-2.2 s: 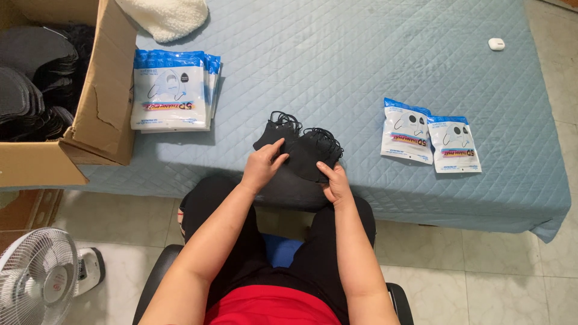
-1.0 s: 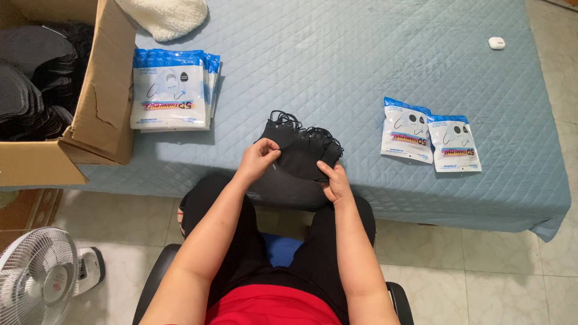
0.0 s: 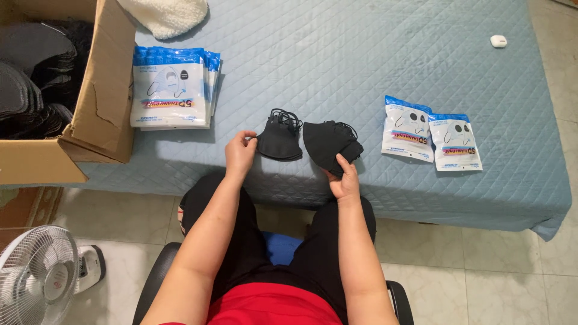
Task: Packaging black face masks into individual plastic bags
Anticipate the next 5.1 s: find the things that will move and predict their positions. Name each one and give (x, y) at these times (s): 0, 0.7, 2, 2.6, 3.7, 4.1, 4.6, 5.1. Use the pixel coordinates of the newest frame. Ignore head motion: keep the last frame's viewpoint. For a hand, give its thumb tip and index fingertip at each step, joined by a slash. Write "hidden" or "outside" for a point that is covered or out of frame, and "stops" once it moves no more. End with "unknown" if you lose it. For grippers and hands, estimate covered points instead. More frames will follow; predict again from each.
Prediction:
bunch of black face masks: (331, 145) (314, 153) (330, 149) (330, 149) (314, 154) (316, 154) (330, 152) (333, 150)
black face mask: hidden (310, 154) (281, 141) (281, 141) (279, 135) (279, 135) hidden hidden
black face mask: hidden hidden hidden hidden hidden (312, 154) (292, 142) (279, 138)
left hand: (254, 141)/(254, 136) (287, 154)/(285, 142) (259, 143)/(258, 136) (260, 143)/(260, 136) (291, 156)/(286, 141) (289, 154)/(288, 148) (270, 140)/(270, 136) (258, 141)/(259, 136)
right hand: (337, 153)/(339, 149) (318, 161)/(321, 153) (332, 156)/(335, 153) (333, 156)/(335, 153) (317, 161)/(320, 153) (318, 160)/(320, 154) (326, 156)/(327, 154) (337, 153)/(337, 154)

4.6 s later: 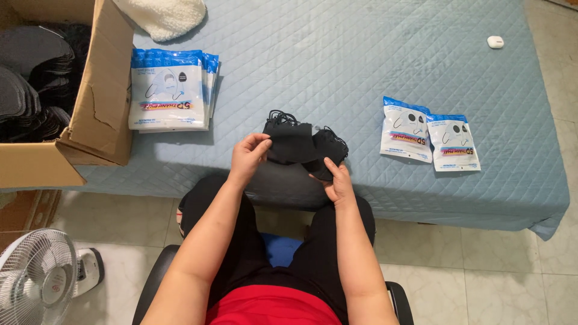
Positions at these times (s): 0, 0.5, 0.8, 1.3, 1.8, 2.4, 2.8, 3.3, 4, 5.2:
bunch of black face masks: (328, 153) (331, 151) (326, 151) (322, 152) (320, 152) (310, 157) (301, 160) (300, 161) (311, 156) (324, 153)
black face mask: (290, 144) (278, 139) (277, 140) (277, 141) (277, 141) (279, 141) (279, 141) (279, 141) (279, 141) hidden
left hand: (268, 141)/(268, 137) (257, 143)/(257, 137) (252, 141)/(255, 135) (253, 141)/(255, 136) (254, 141)/(256, 136) (256, 143)/(261, 138) (275, 169)/(269, 127) (271, 163)/(268, 125) (272, 162)/(271, 126) (265, 139)/(267, 135)
right hand: (325, 157)/(326, 155) (335, 154)/(335, 155) (337, 154)/(334, 153) (329, 156)/(328, 157) (327, 156)/(327, 156) (318, 162)/(315, 158) (310, 165)/(308, 158) (307, 166)/(307, 159) (319, 160)/(317, 156) (318, 159)/(319, 154)

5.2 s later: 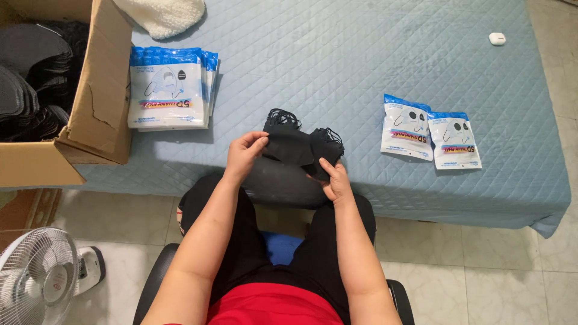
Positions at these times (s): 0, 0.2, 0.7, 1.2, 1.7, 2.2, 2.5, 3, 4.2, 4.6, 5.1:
bunch of black face masks: (325, 152) (325, 152) (329, 150) (320, 153) (312, 156) (311, 157) (317, 158) (331, 149) (321, 151) (316, 154) (312, 155)
black face mask: (289, 145) (278, 129) (279, 142) (277, 136) (277, 136) (277, 136) (277, 136) hidden hidden hidden hidden
black face mask: hidden hidden hidden hidden hidden (307, 158) (302, 155) (279, 139) (278, 141) (279, 136) (279, 136)
left hand: (266, 138)/(268, 134) (253, 130)/(255, 126) (257, 142)/(258, 136) (259, 140)/(259, 133) (288, 156)/(286, 144) (286, 158)/(287, 150) (280, 152)/(282, 147) (259, 142)/(259, 136) (259, 143)/(258, 136) (267, 141)/(268, 133) (287, 155)/(286, 142)
right hand: (319, 159)/(320, 153) (325, 156)/(328, 152) (336, 154)/(336, 153) (323, 158)/(325, 152) (313, 162)/(317, 150) (311, 163)/(314, 153) (314, 160)/(316, 153) (336, 154)/(337, 152) (328, 157)/(327, 157) (321, 160)/(319, 157) (314, 162)/(316, 154)

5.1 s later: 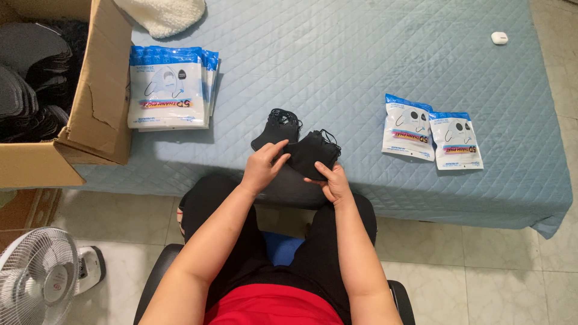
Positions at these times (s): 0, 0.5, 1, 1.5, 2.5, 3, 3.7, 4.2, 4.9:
bunch of black face masks: (312, 155) (315, 155) (328, 150) (330, 149) (325, 150) (321, 152) stops
black face mask: hidden (308, 155) (282, 129) (280, 139) stops
left hand: (288, 155)/(287, 142) (283, 152)/(285, 148) (256, 133)/(257, 129) (256, 142)/(257, 134) (256, 143)/(257, 137) (257, 142)/(257, 135) (257, 142)/(258, 136) (255, 141)/(256, 133) (259, 140)/(261, 133)
right hand: (315, 162)/(316, 154) (318, 160)/(318, 155) (333, 155)/(332, 153) (337, 153)/(337, 151) (334, 155)/(334, 152) (333, 154)/(328, 155) (330, 155)/(326, 155) (326, 155)/(323, 155) (324, 157)/(322, 154)

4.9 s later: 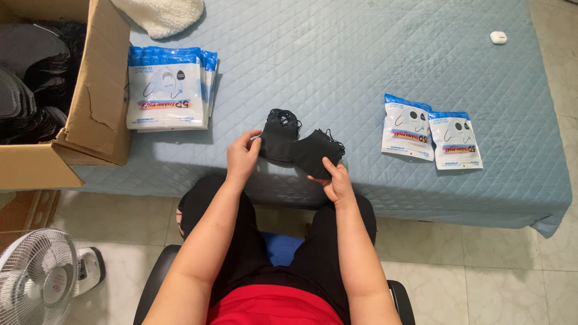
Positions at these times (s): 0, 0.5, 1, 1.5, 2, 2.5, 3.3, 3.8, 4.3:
bunch of black face masks: (316, 153) (314, 154) (313, 155) (315, 156) (327, 150) (329, 150) (305, 156) (312, 154) (311, 154)
black face mask: hidden hidden (310, 156) (304, 155) (287, 141) (277, 136) stops
left hand: (258, 141)/(260, 134) (289, 158)/(287, 146) (292, 161)/(290, 151) (282, 157)/(285, 150) (261, 138)/(263, 133) (256, 142)/(257, 134) (257, 140)/(256, 136) (260, 139)/(261, 133) (261, 141)/(256, 135)
right hand: (324, 158)/(321, 155) (319, 159)/(319, 154) (313, 161)/(315, 154) (316, 160)/(319, 156) (328, 158)/(329, 155) (334, 154)/(334, 152) (312, 163)/(312, 157) (326, 157)/(323, 155) (323, 157)/(320, 157)

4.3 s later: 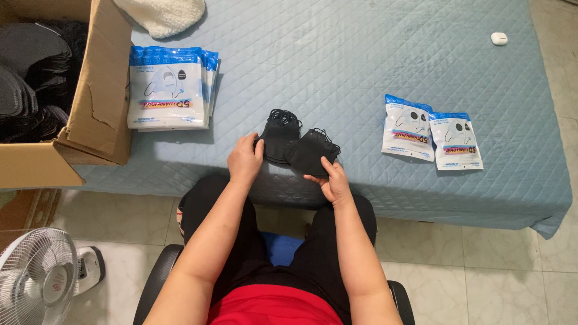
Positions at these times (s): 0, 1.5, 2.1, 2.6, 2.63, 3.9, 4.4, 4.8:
bunch of black face masks: (312, 154) (315, 154) (328, 153) (332, 149) (332, 149) (304, 158) (316, 153) (312, 156)
black face mask: hidden (312, 154) (293, 146) (277, 122) (281, 125) (281, 138) stops
left hand: (262, 141)/(256, 135) (290, 156)/(290, 144) (269, 141)/(271, 134) (253, 129)/(252, 119) (255, 131)/(255, 123) (276, 166)/(269, 125) (284, 166)/(270, 124) (292, 160)/(288, 143)
right hand: (323, 157)/(321, 157) (320, 157)/(319, 154) (327, 153)/(324, 157) (344, 152)/(339, 151) (344, 152)/(339, 151) (319, 157)/(312, 157) (332, 152)/(324, 153) (320, 157)/(315, 154)

